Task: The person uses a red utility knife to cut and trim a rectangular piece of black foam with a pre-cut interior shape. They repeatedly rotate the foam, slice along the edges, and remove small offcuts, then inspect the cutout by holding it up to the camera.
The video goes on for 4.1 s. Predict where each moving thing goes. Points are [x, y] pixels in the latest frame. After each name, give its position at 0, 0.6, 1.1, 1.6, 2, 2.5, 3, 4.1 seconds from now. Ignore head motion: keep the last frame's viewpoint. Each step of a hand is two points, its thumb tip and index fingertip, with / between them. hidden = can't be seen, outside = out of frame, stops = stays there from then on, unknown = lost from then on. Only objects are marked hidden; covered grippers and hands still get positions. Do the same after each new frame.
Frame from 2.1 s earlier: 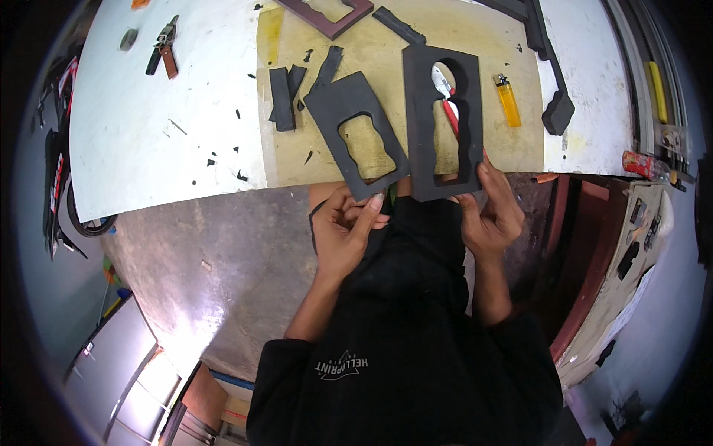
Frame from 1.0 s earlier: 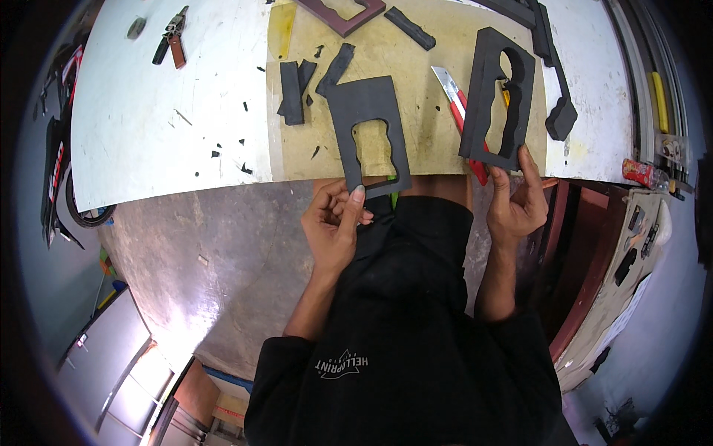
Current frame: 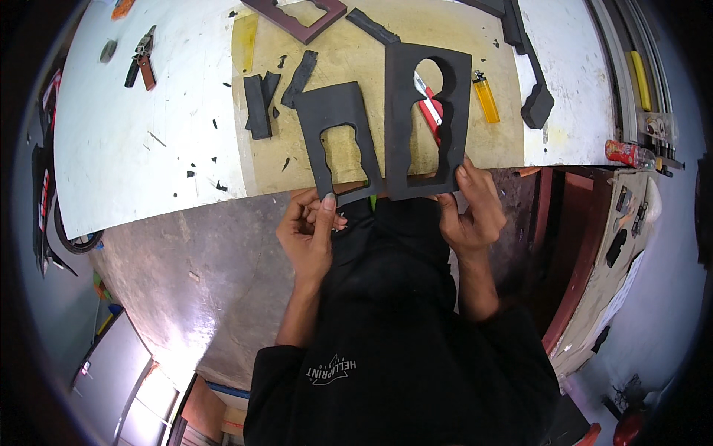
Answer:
black foam block with a single wavy cutout: [339, 143] [307, 118] [290, 113] [290, 114] [294, 119] [288, 127] [292, 133] [290, 134]
black foam block with a keyhole-shaped cutout: [427, 120] [397, 127] [394, 140] [393, 140] [396, 140] [412, 133] [411, 130] [387, 92]
left hand: [329, 200]/[324, 191] [298, 174]/[298, 168] [282, 173]/[270, 159] [280, 171]/[271, 160] [282, 177]/[266, 164] [272, 189]/[248, 175] [292, 183]/[269, 171] [274, 188]/[266, 170]
right hand: [437, 187]/[456, 167] [424, 190]/[440, 169] [473, 174]/[434, 173] [468, 173]/[433, 178] [461, 178]/[433, 174] [475, 175]/[445, 173] [469, 173]/[443, 167] [417, 151]/[433, 132]

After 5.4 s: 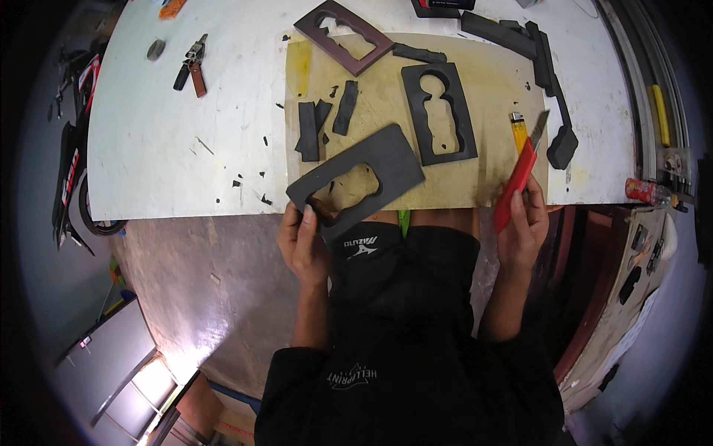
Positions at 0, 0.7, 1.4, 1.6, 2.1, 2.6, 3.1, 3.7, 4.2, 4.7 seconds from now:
black foam block with a single wavy cutout: [358, 181] [360, 178] [403, 169] [401, 170] [401, 162] [400, 162] [402, 164] [398, 162] stops
black foam block with a keyhole-shaped cutout: [439, 113] [435, 113] [403, 172] [401, 173] [402, 165] [401, 165] [402, 166] [397, 165] [391, 164] [374, 167]
red utility knife: [520, 172] [481, 138] [448, 215] [444, 216] [442, 204] [442, 203] [451, 201] [453, 193] [452, 197] [437, 209]
left hand: [308, 208]/[316, 186] [342, 219]/[314, 186] [352, 207]/[348, 188] [373, 203]/[368, 177] [376, 199]/[370, 174] [378, 203]/[368, 177] [379, 203]/[370, 178] [374, 203]/[364, 178] [367, 207]/[356, 181] [353, 205]/[338, 180]
right hand: [513, 193]/[519, 169] [466, 146]/[480, 144] [435, 218]/[448, 202] [429, 218]/[445, 198] [423, 206]/[437, 193] [424, 206]/[437, 191] [426, 208]/[437, 201] [423, 206]/[435, 213] [417, 212]/[428, 199] [404, 222]/[421, 194]

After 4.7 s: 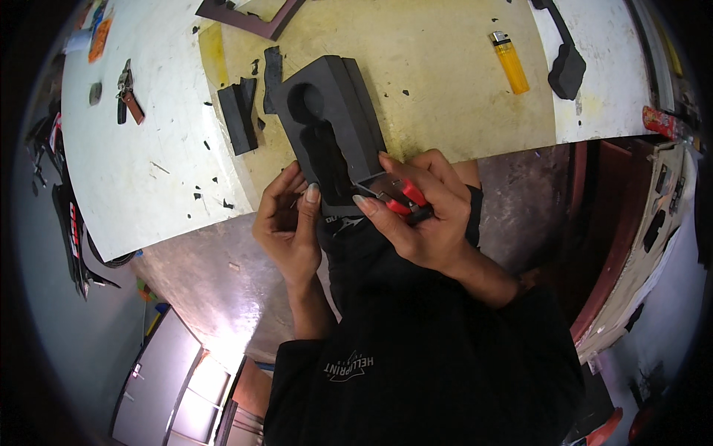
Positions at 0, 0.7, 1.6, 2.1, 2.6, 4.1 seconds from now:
black foam block with a single wavy cutout: [348, 132] [341, 130] [338, 137] [339, 137] [339, 137] [350, 163]
black foam block with a keyhole-shaped cutout: [326, 138] [321, 138] [326, 139] [327, 139] [329, 138] [364, 159]
red utility knife: [396, 194] [388, 168] [406, 176] [409, 174] [408, 173] [448, 168]
left hand: [313, 188]/[291, 164] [315, 187]/[303, 180] [329, 176]/[304, 180] [332, 179]/[305, 180] [337, 172]/[305, 178] [361, 215]/[296, 161]
right hand: [369, 203]/[385, 163] [357, 213]/[381, 150] [388, 191]/[383, 148] [392, 188]/[385, 146] [392, 185]/[386, 146] [412, 194]/[429, 174]

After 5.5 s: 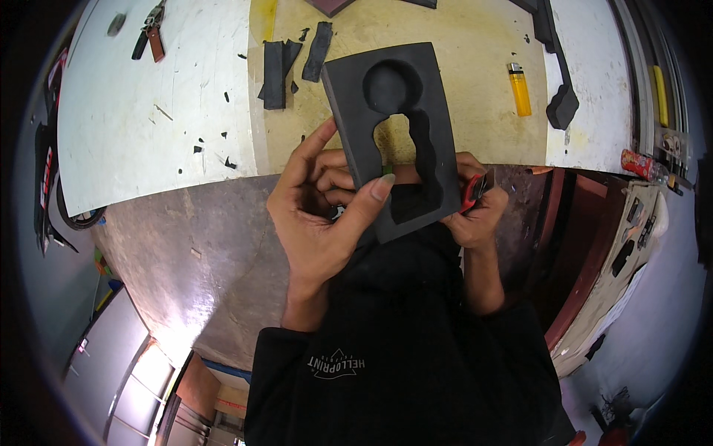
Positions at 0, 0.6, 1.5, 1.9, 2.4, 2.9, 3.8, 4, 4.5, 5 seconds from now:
black foam block with a single wavy cutout: [392, 136] [383, 129] [378, 131] [367, 118] [370, 125] [368, 130] [364, 136] [364, 137] [370, 136] [370, 137]
black foam block with a keyhole-shaped cutout: [397, 138] [382, 131] [377, 134] [365, 119] [369, 125] [367, 131] [362, 139] [361, 141] [360, 148] [364, 144]
red utility knife: [475, 192] [474, 215] [465, 219] [462, 213] [446, 207] [456, 212] [457, 219] [457, 221] [452, 230] [442, 206]
left hand: [380, 180]/[332, 120] [353, 166]/[333, 107] [351, 176]/[332, 114] [358, 172]/[302, 119] [371, 183]/[303, 134] [373, 193]/[294, 143] [369, 204]/[294, 146] [362, 208]/[318, 147] [348, 213]/[336, 150] [358, 194]/[342, 144]
right hand: [422, 212]/[439, 167] [428, 236]/[445, 179] [415, 237]/[439, 182] [394, 227]/[466, 155] [391, 216]/[462, 148] [394, 219]/[461, 147] [384, 227]/[463, 156] [381, 232]/[461, 159] [384, 235]/[460, 165] [383, 220]/[454, 153]

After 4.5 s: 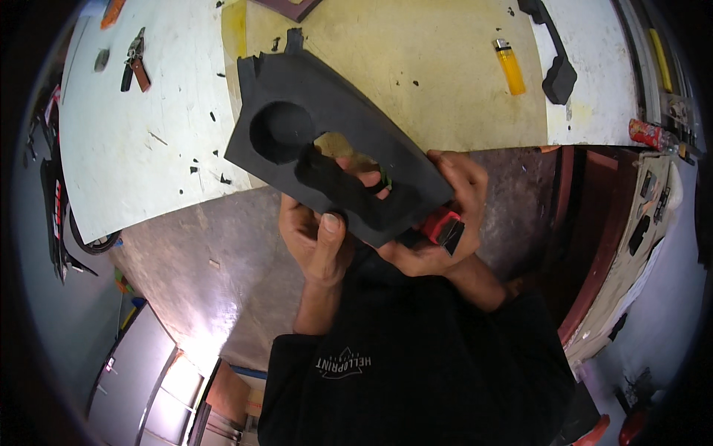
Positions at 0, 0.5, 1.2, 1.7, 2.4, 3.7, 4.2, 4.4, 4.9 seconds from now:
black foam block with a keyhole-shaped cutout: [336, 154] [344, 148] [349, 144] [347, 148] [342, 158] [343, 156] [343, 154] stops
red utility knife: [442, 227] [432, 202] [431, 198] [435, 204] [439, 216] [438, 214] [434, 206] [433, 203] [436, 198]
left hand: [330, 221]/[317, 158] [342, 199]/[324, 150] [347, 192]/[331, 147] [330, 196]/[327, 146] [341, 201]/[330, 145] [296, 212]/[329, 147] [321, 204]/[331, 145] [328, 199]/[331, 144] [339, 191]/[331, 147]
right hand: [374, 238]/[442, 158] [375, 221]/[437, 145] [378, 209]/[442, 140] [377, 211]/[444, 143] [369, 237]/[441, 153] [371, 232]/[442, 151] [371, 226]/[439, 146] [374, 223]/[441, 142] [376, 217]/[439, 141]

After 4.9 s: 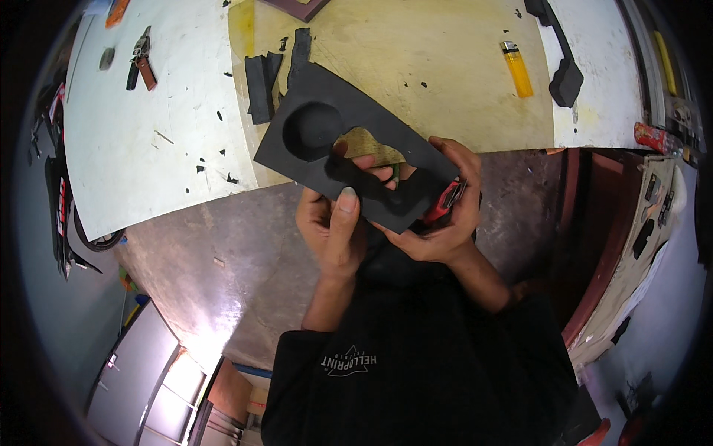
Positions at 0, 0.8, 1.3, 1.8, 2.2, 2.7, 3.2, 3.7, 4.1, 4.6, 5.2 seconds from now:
black foam block with a single wavy cutout: [356, 147] [362, 131] [364, 135] [366, 135] [365, 137] [363, 151] [344, 147] [329, 143] [311, 151] [306, 141] [315, 144]
black foam block with a keyhole-shaped cutout: [355, 151] [350, 166] [350, 179] [360, 187] [359, 189] [360, 160] [425, 97] [469, 50] stops
red utility knife: [446, 201] [469, 230] [478, 227] [491, 206] [492, 207] [473, 170] [508, 159] [490, 143] [455, 172] [450, 180] [439, 183]
left hand: [348, 191]/[341, 146] [328, 211]/[335, 157] [342, 223]/[337, 172] [370, 232]/[327, 188] [371, 233]/[327, 185] [374, 220]/[341, 155] [340, 183]/[329, 150] [340, 172]/[315, 145] [339, 171]/[303, 151] [334, 164]/[298, 148] [341, 165]/[302, 146]
right hand: [385, 218]/[449, 143] [404, 244]/[448, 174] [417, 232]/[454, 175] [437, 215]/[453, 163] [439, 217]/[457, 162] [425, 181]/[443, 146] [485, 138]/[478, 136] [488, 150]/[486, 119] [457, 205]/[460, 170] [475, 215]/[456, 195] [456, 217]/[456, 196]

